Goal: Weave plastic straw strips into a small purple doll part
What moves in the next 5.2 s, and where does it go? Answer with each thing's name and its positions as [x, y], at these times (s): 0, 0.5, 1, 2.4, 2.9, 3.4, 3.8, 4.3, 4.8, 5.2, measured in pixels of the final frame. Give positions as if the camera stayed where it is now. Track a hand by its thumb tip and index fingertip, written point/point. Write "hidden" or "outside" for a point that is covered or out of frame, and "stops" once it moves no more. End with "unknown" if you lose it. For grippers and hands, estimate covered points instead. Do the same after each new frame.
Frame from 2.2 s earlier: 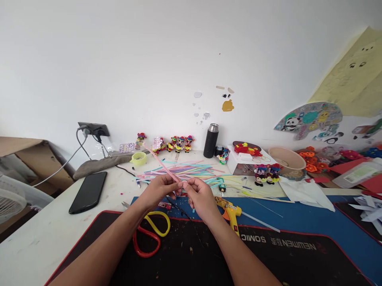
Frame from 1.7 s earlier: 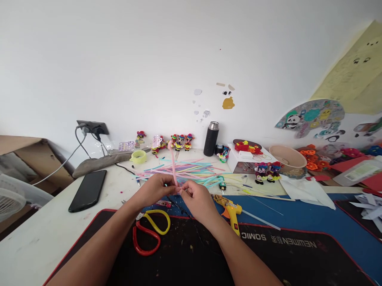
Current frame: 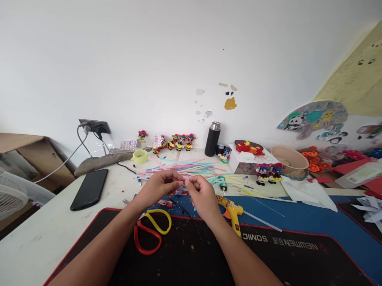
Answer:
pink pipe-cleaner strip with coiled end: [174, 176] [173, 180] [173, 185] [171, 179] [172, 185] [170, 177] [171, 173] [169, 171] [167, 174] [167, 171]
left hand: [186, 183]/[184, 182] [184, 186]/[182, 187] [181, 190]/[178, 192] [171, 168]/[169, 169] [184, 184]/[180, 186] [191, 215]/[187, 219] [185, 181]/[180, 191] [182, 188]/[179, 191] [187, 185]/[182, 188] [183, 183]/[180, 187]
right hand: [186, 179]/[187, 186] [183, 184]/[185, 189] [181, 188]/[181, 191] [181, 183]/[184, 191] [180, 184]/[183, 192] [186, 177]/[189, 183] [186, 177]/[189, 184] [180, 183]/[184, 189] [184, 179]/[187, 187] [181, 181]/[185, 189]

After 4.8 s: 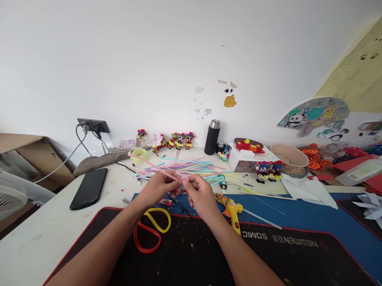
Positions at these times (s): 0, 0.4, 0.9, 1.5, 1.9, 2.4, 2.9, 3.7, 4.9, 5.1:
pink pipe-cleaner strip with coiled end: [166, 173] [166, 170] [172, 166] [170, 169] [172, 169] [166, 171] [168, 172] [167, 172] [166, 172] [164, 172]
left hand: [187, 183]/[182, 186] [182, 182]/[180, 186] [183, 183]/[179, 186] [182, 180]/[178, 184] [180, 188]/[174, 191] [182, 190]/[178, 191] [187, 181]/[183, 184] [186, 182]/[182, 184] [185, 186]/[179, 186] [183, 185]/[179, 186]
right hand: [183, 178]/[187, 185] [180, 180]/[184, 187] [180, 184]/[182, 190] [181, 181]/[184, 187] [179, 187]/[181, 193] [179, 186]/[181, 192] [182, 178]/[184, 185] [184, 177]/[186, 185] [181, 181]/[185, 187] [181, 183]/[184, 189]

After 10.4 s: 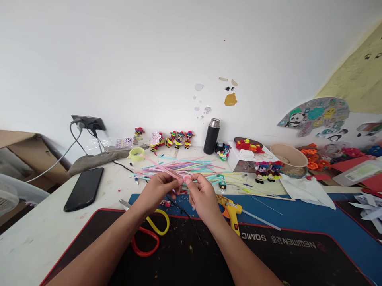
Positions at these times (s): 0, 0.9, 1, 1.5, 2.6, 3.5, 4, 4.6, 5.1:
left hand: [187, 183]/[182, 186] [185, 183]/[180, 186] [184, 184]/[179, 185] [181, 187]/[173, 193] [182, 187]/[177, 189] [187, 179]/[183, 183] [189, 185]/[183, 185] [190, 188]/[186, 190] [184, 185]/[181, 185]
right hand: [186, 175]/[188, 183] [184, 178]/[187, 185] [183, 179]/[186, 186] [177, 186]/[181, 192] [181, 183]/[183, 189] [185, 178]/[186, 183] [185, 177]/[188, 183] [185, 176]/[188, 183] [182, 180]/[186, 186]

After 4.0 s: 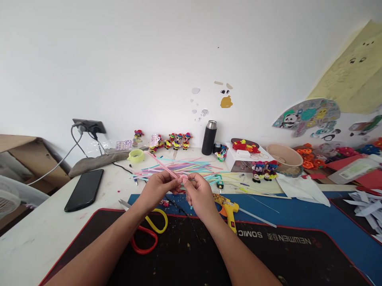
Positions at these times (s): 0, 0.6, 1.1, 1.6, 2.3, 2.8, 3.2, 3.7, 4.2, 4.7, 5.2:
pink pipe-cleaner strip with coiled end: [171, 172] [168, 175] [166, 173] [170, 174] [170, 171] [169, 176] [166, 173] [168, 171] [172, 174] [166, 174] [165, 178]
left hand: [186, 183]/[181, 184] [187, 186]/[183, 188] [182, 183]/[179, 184] [176, 187]/[173, 192] [185, 181]/[180, 184] [186, 185]/[182, 188] [180, 180]/[177, 183] [184, 181]/[178, 183] [184, 179]/[182, 185] [179, 187]/[177, 188] [176, 191]/[173, 195]
right hand: [183, 175]/[186, 182] [182, 175]/[185, 182] [180, 178]/[184, 185] [176, 188]/[179, 194] [182, 177]/[185, 183] [182, 177]/[185, 182] [181, 179]/[183, 185] [181, 180]/[182, 184] [181, 176]/[183, 184] [178, 184]/[179, 189] [176, 192]/[176, 195]

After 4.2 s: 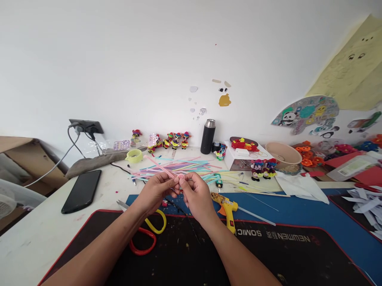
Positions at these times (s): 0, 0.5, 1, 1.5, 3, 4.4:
left hand: [182, 179]/[180, 184] [177, 186]/[175, 188] [174, 191]/[172, 194] [182, 181]/[177, 187] [180, 186]/[177, 188] [183, 180]/[176, 185]
right hand: [179, 176]/[182, 183] [176, 184]/[178, 189] [174, 191]/[174, 195] [178, 179]/[180, 185] stops

